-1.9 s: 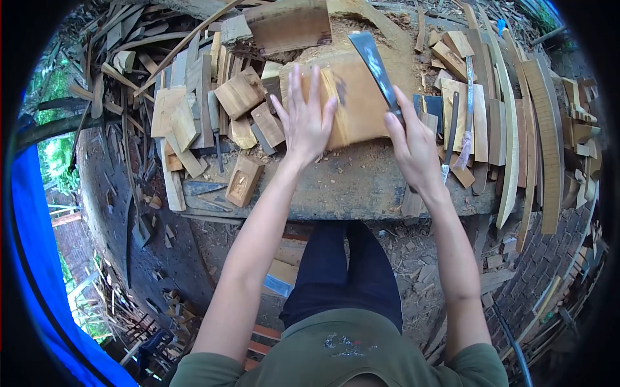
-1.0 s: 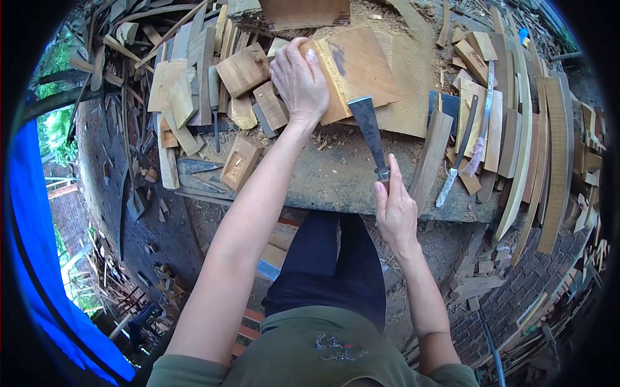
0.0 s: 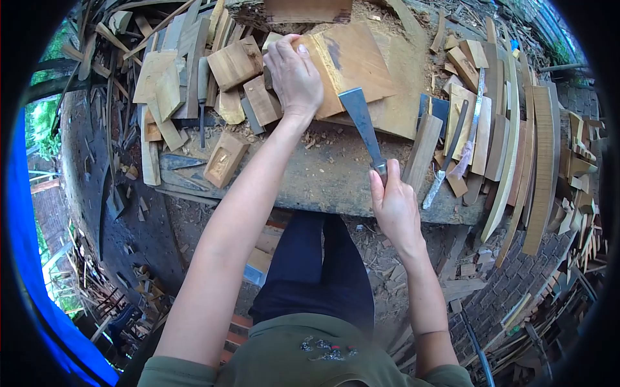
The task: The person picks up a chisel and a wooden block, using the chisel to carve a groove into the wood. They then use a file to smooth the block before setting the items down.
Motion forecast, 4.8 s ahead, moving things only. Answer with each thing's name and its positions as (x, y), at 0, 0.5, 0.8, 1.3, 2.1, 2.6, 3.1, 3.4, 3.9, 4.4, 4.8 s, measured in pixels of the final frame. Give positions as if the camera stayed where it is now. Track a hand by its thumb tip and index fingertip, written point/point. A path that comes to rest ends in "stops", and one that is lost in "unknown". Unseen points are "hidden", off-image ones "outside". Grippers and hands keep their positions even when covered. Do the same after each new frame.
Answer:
wide flat steel chisel: (371, 142) (370, 141) (367, 125) (360, 104) (353, 82) (370, 142) (364, 123) (364, 124) (368, 136) (368, 131) (371, 139)
right hand: (374, 175)/(387, 174) (371, 165)/(384, 164) (370, 156)/(384, 158) (367, 137)/(382, 136) (359, 110)/(374, 116) (369, 168)/(381, 168) (366, 155)/(379, 158) (366, 160)/(380, 161) (371, 170)/(384, 170) stops

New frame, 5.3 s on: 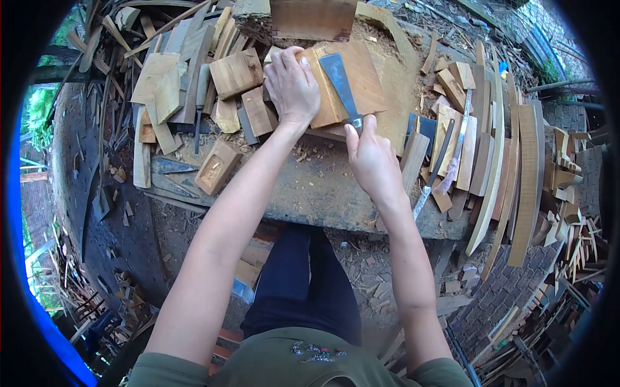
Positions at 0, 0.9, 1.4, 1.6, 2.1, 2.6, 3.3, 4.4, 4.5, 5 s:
wide flat steel chisel: (347, 100) (359, 142) (351, 123) (360, 157) (361, 157) (367, 150) (362, 157) (359, 141) (350, 103) (348, 101)
right hand: (350, 132)/(366, 134) (359, 171)/(372, 174) (353, 171)/(368, 172) (359, 187)/(371, 189) (361, 193)/(374, 192) (367, 180)/(381, 182) (364, 188)/(375, 188) (357, 166)/(373, 166) (352, 132)/(366, 131) (352, 139)/(366, 140)

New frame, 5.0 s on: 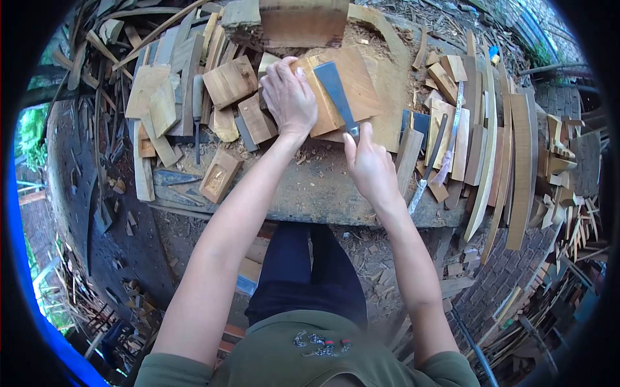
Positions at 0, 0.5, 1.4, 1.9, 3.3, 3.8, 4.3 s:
wide flat steel chisel: (344, 108) (353, 133) (355, 138) (334, 92) (362, 155) (359, 147) (359, 140)
square wooden block with a groove: (333, 90) (334, 90) (327, 83) stops
left hand: (301, 69)/(295, 60) (300, 71)/(293, 60) (293, 67)/(283, 58) stops
right hand: (350, 146)/(363, 145) (355, 162)/(370, 160) (359, 167)/(372, 167) (340, 120)/(357, 118) (366, 185)/(378, 185) (364, 177)/(377, 179) (365, 170)/(379, 169)

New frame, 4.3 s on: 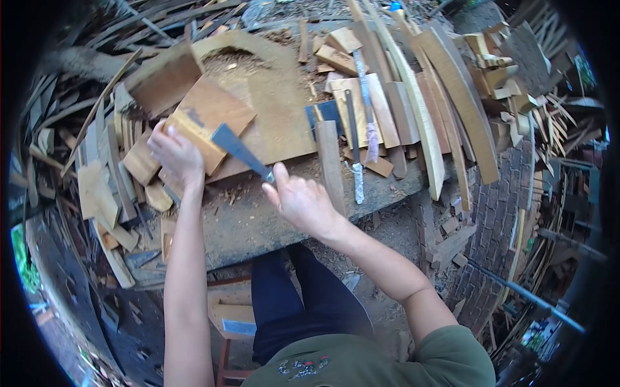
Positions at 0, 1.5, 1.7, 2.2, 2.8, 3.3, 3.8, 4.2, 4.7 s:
wide flat steel chisel: (253, 163) (253, 164) (229, 144) (247, 157) (207, 128) (246, 159) (249, 163) (235, 150) (295, 149)
left hand: (171, 128)/(163, 123) (171, 129)/(163, 125) (173, 127)/(164, 123) (172, 126)/(163, 122) (173, 127)/(163, 123) (173, 127)/(164, 122) (173, 127)/(163, 121) (173, 128)/(165, 122) (192, 123)/(171, 122)
right hand: (270, 188)/(285, 180) (268, 190)/(283, 179) (245, 171)/(261, 163) (256, 180)/(271, 171) (222, 152)/(238, 141) (259, 183)/(274, 174) (257, 184)/(273, 175) (246, 173)/(262, 166) (292, 174)/(296, 180)

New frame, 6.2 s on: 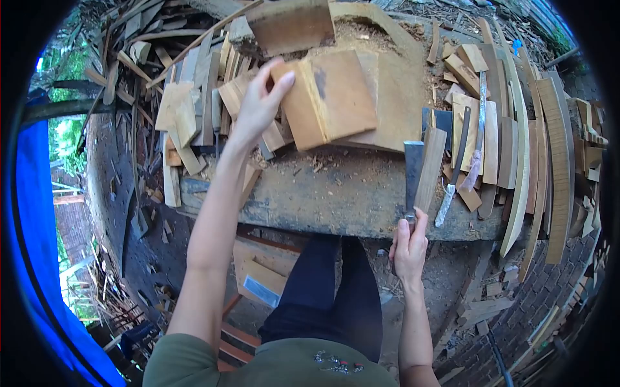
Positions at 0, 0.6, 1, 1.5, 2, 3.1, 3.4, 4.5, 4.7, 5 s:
wide flat steel chisel: (412, 193) (405, 176) (374, 156) (374, 137) (364, 141) (362, 140) (358, 134) (352, 122) (339, 105) (339, 107)
square wooden block with a groove: (326, 98) (323, 116) (329, 98) (332, 95) (327, 91) (331, 89) stops
left hand: (292, 76)/(281, 60) (314, 98)/(341, 63) (309, 95)/(288, 62) (340, 109)/(293, 80) (326, 150)/(300, 70) (330, 136)/(300, 66) stops
right hand: (403, 220)/(408, 209) (400, 210)/(408, 188) (384, 194)/(396, 158) (396, 174)/(390, 136) (385, 180)/(373, 141) (376, 177)/(366, 143) (368, 166)/(357, 129) (366, 156)/(352, 122) (354, 139)/(340, 105) (354, 140)/(340, 106)

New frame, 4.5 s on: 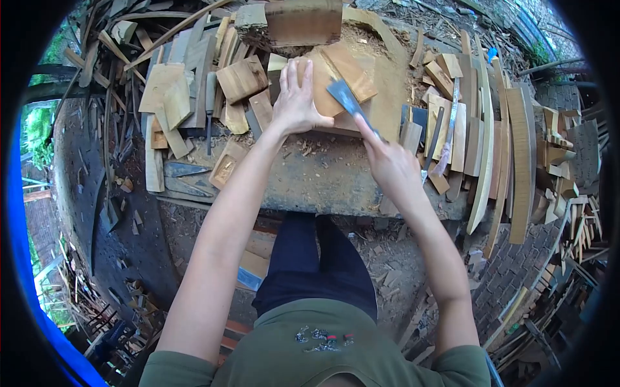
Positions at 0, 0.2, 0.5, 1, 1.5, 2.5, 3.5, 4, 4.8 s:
wide flat steel chisel: (356, 113) (345, 99) (346, 100) (357, 116) (359, 121) (343, 97) (338, 88) (339, 93) (340, 95)
right hand: (365, 142)/(357, 114) (356, 127)/(347, 99) (356, 128)/(348, 99) (365, 141)/(356, 113) (369, 151)/(361, 123) (359, 133)/(349, 105) (347, 118)/(341, 89) (351, 129)/(345, 101) (350, 123)/(344, 98)

